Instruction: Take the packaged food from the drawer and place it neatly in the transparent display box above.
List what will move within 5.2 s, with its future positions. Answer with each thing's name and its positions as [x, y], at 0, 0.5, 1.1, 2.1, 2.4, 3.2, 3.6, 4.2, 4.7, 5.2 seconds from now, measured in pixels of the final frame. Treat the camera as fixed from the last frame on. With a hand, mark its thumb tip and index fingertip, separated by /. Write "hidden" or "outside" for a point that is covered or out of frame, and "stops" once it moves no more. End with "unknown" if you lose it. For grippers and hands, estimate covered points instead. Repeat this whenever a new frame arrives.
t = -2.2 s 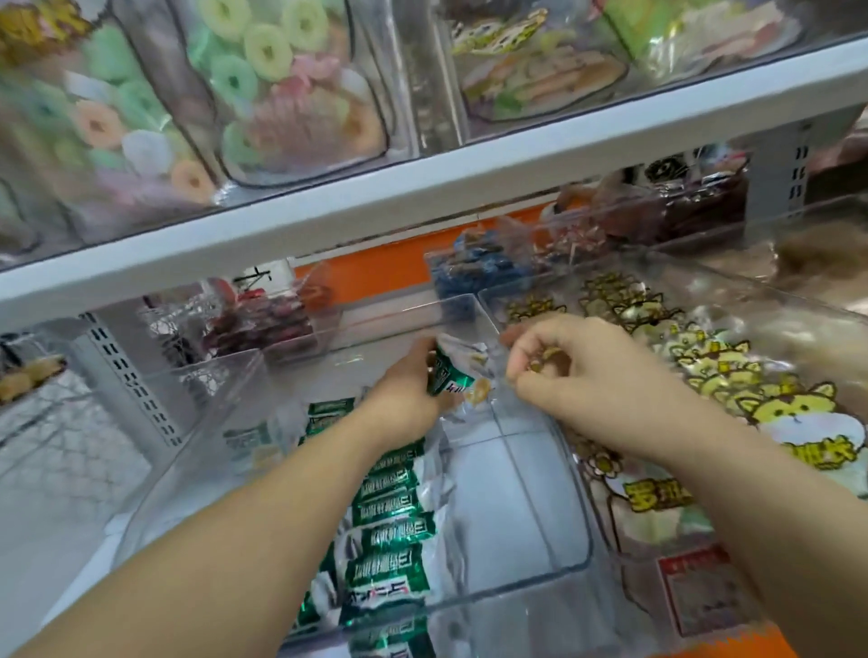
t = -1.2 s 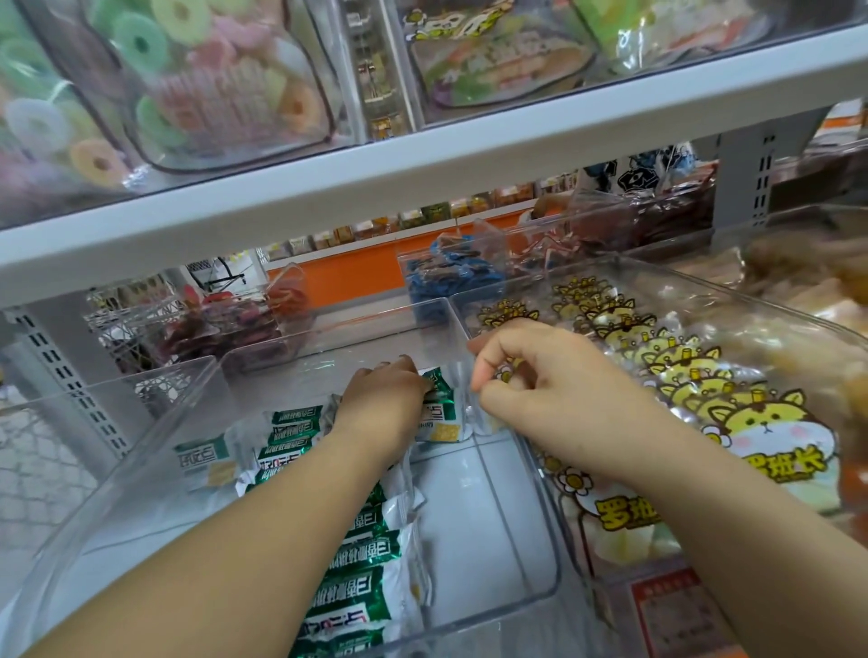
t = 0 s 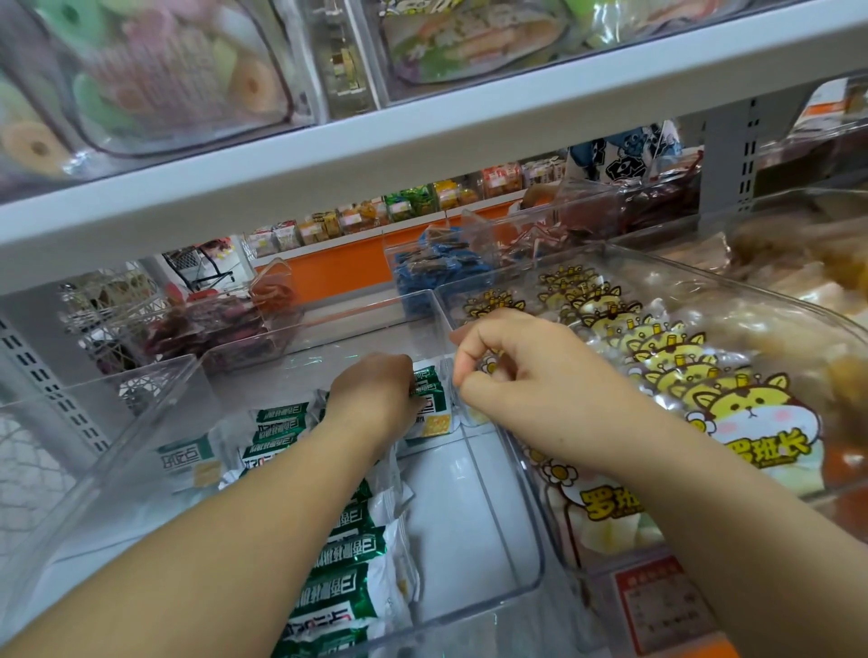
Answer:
bunch of green-and-white biscuit packets: hidden hidden hidden outside outside outside outside outside [385, 363] [423, 407]
left hand: [415, 382]/[404, 386] [419, 389]/[407, 387] [427, 393]/[417, 384] outside outside outside outside outside/[347, 526] [399, 357]/[349, 342] [429, 420]/[393, 355]
right hand: [449, 380]/[452, 392] [452, 378]/[454, 392] [456, 361]/[459, 382] outside outside outside unknown

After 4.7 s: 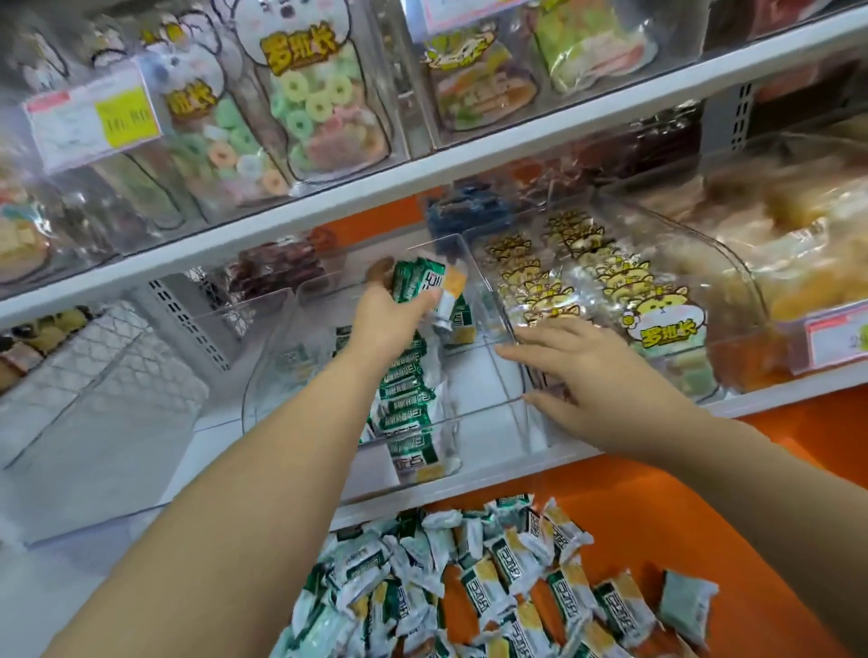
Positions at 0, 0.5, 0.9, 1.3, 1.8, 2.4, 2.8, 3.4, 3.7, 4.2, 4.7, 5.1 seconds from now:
bunch of green-and-white biscuit packets: [429, 288] [454, 320] [466, 338] [467, 341] [460, 338] stops
bunch of green-and-white biscuit packets: hidden hidden hidden hidden hidden [509, 559] [509, 559] [505, 559] [509, 577] [517, 605] [494, 561] [492, 508]
left hand: [439, 283]/[404, 274] [458, 328]/[431, 284] [458, 347]/[453, 304] [464, 337]/[454, 309] [474, 318]/[466, 295] [429, 585]/[443, 561] [424, 614]/[434, 553] [432, 611]/[437, 564] [434, 613]/[438, 566] [445, 621]/[447, 577] [511, 628]/[484, 513] [546, 575]/[512, 432]
right hand: [515, 387]/[485, 333] [516, 382]/[485, 337] [512, 390]/[484, 336] [511, 385]/[482, 334] [525, 420]/[501, 367] [561, 624]/[540, 572] [519, 586]/[509, 518] [508, 553]/[494, 508] [507, 596]/[512, 541] [523, 628]/[511, 557] [490, 620]/[480, 527] [515, 554]/[534, 477]

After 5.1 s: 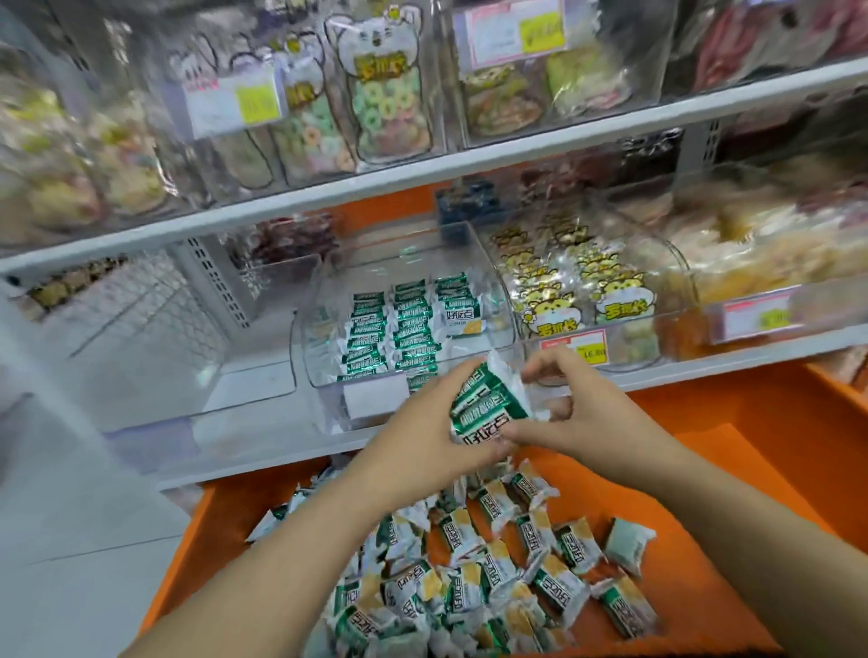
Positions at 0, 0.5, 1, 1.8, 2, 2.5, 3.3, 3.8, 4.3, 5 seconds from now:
bunch of green-and-white biscuit packets: [486, 403] [460, 317] [455, 291] [466, 337] [467, 337] [465, 328] stops
bunch of green-and-white biscuit packets: hidden hidden hidden hidden hidden [572, 509] [567, 541] [565, 515] [518, 485] [545, 548]
left hand: [519, 440]/[504, 350] [472, 345]/[455, 277] [469, 307]/[435, 272] [461, 327]/[464, 305] [463, 322]/[463, 314] [490, 384]/[502, 379] [453, 584]/[471, 551] stops
right hand: [499, 427]/[517, 381] [526, 342]/[523, 313] [534, 351]/[525, 321] [538, 342]/[521, 320] [537, 344]/[520, 322] [523, 429]/[515, 434] [588, 541]/[548, 506] [565, 515]/[573, 507] [515, 491]/[517, 491] [534, 556]/[523, 519]

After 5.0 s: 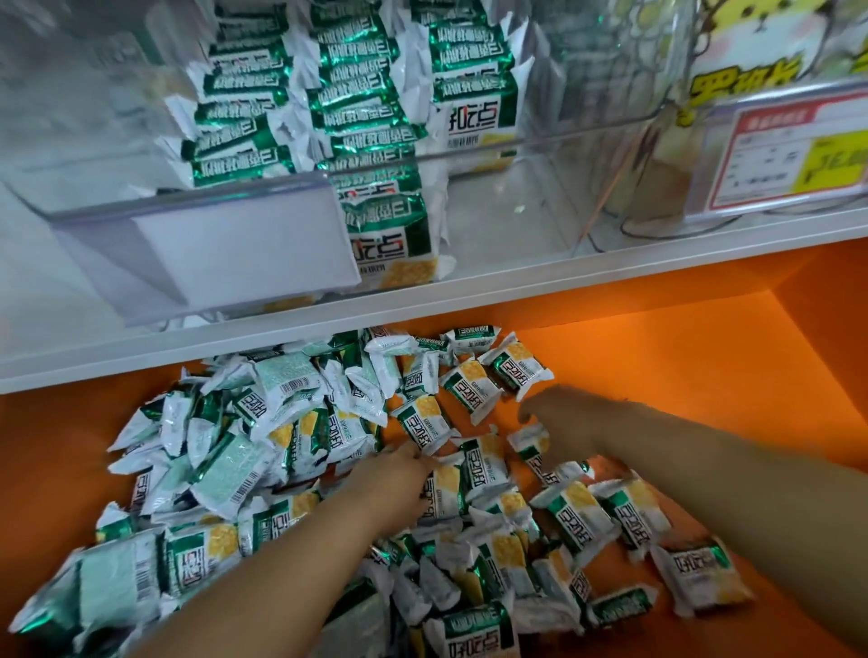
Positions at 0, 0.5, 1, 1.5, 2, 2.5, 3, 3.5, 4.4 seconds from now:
bunch of green-and-white biscuit packets: [545, 454] [657, 536] hidden outside [525, 96] [509, 146] [497, 154] stops
left hand: [428, 493]/[445, 448] [596, 577]/[530, 357] unknown
right hand: [531, 467]/[513, 413] [586, 505]/[534, 369] unknown

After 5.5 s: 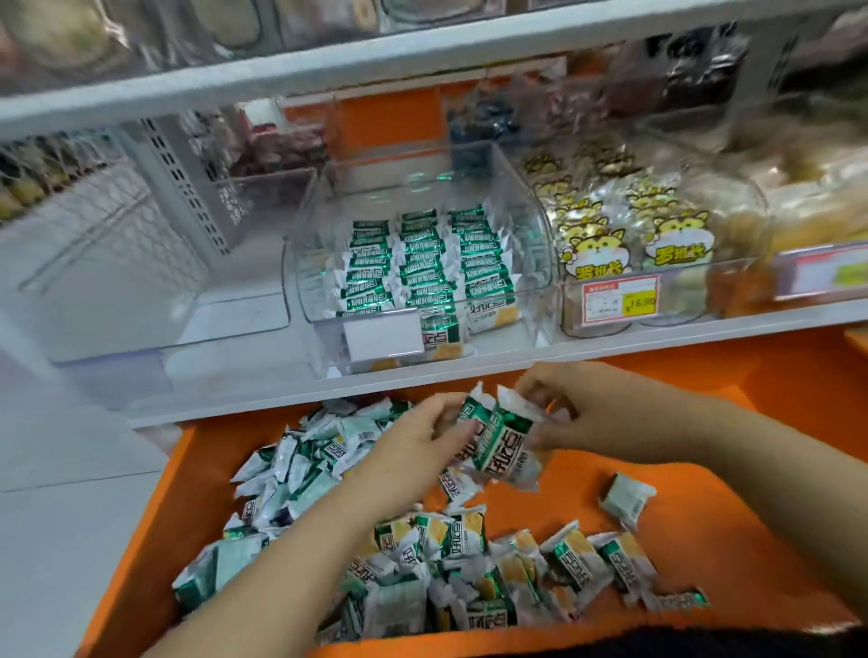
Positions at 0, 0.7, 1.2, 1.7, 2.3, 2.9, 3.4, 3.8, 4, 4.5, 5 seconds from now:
bunch of green-and-white biscuit packets: [496, 437] [499, 274] [494, 268] [493, 307] [496, 323] [493, 325] [500, 316] stops
left hand: [473, 416]/[478, 397] [538, 268]/[500, 219] [513, 283]/[486, 239] [525, 268]/[512, 254] [515, 286]/[510, 306] [513, 282]/[495, 313] [523, 272]/[511, 282] [414, 417]/[424, 414] [373, 455]/[381, 444] [362, 456]/[362, 418] [372, 471]/[376, 439]
right hand: [513, 434]/[504, 406] [594, 304]/[587, 251] [592, 334]/[589, 276] [592, 332]/[586, 276] [589, 342]/[581, 286] [586, 331]/[581, 285] [584, 328]/[573, 296] [526, 432]/[515, 427] [502, 453]/[494, 448] [424, 454]/[420, 419] [430, 454]/[430, 428]

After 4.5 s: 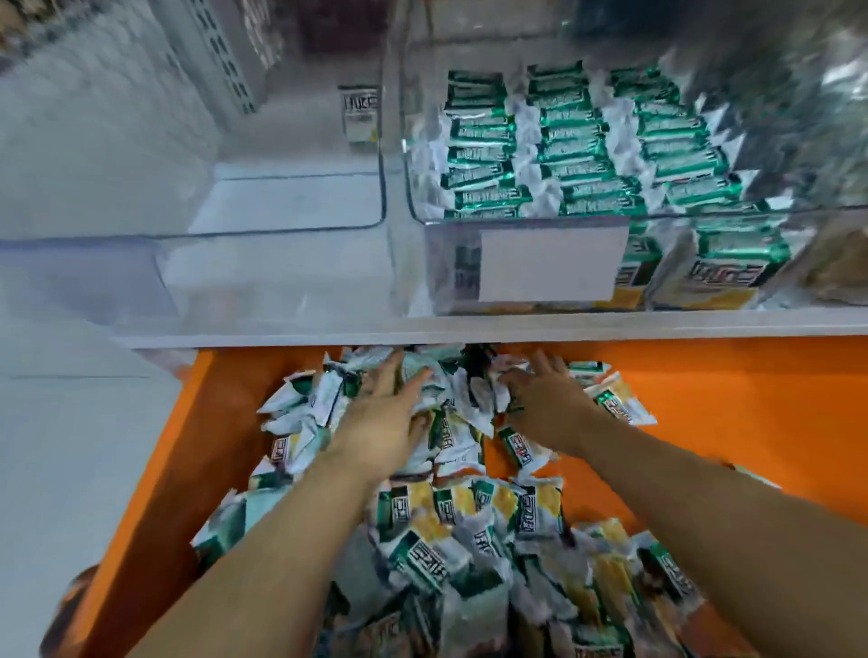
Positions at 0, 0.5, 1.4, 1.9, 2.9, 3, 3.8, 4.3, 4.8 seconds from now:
bunch of green-and-white biscuit packets: hidden [482, 409] [490, 429] [571, 498] hidden hidden [359, 130] [364, 119] [312, 59]
left hand: [427, 410]/[428, 360] [437, 429]/[444, 389] [452, 436]/[452, 382] [475, 364]/[472, 444] unknown
right hand: [502, 414]/[497, 367] [510, 415]/[510, 381] [517, 465]/[537, 446] [630, 512]/[619, 452] unknown

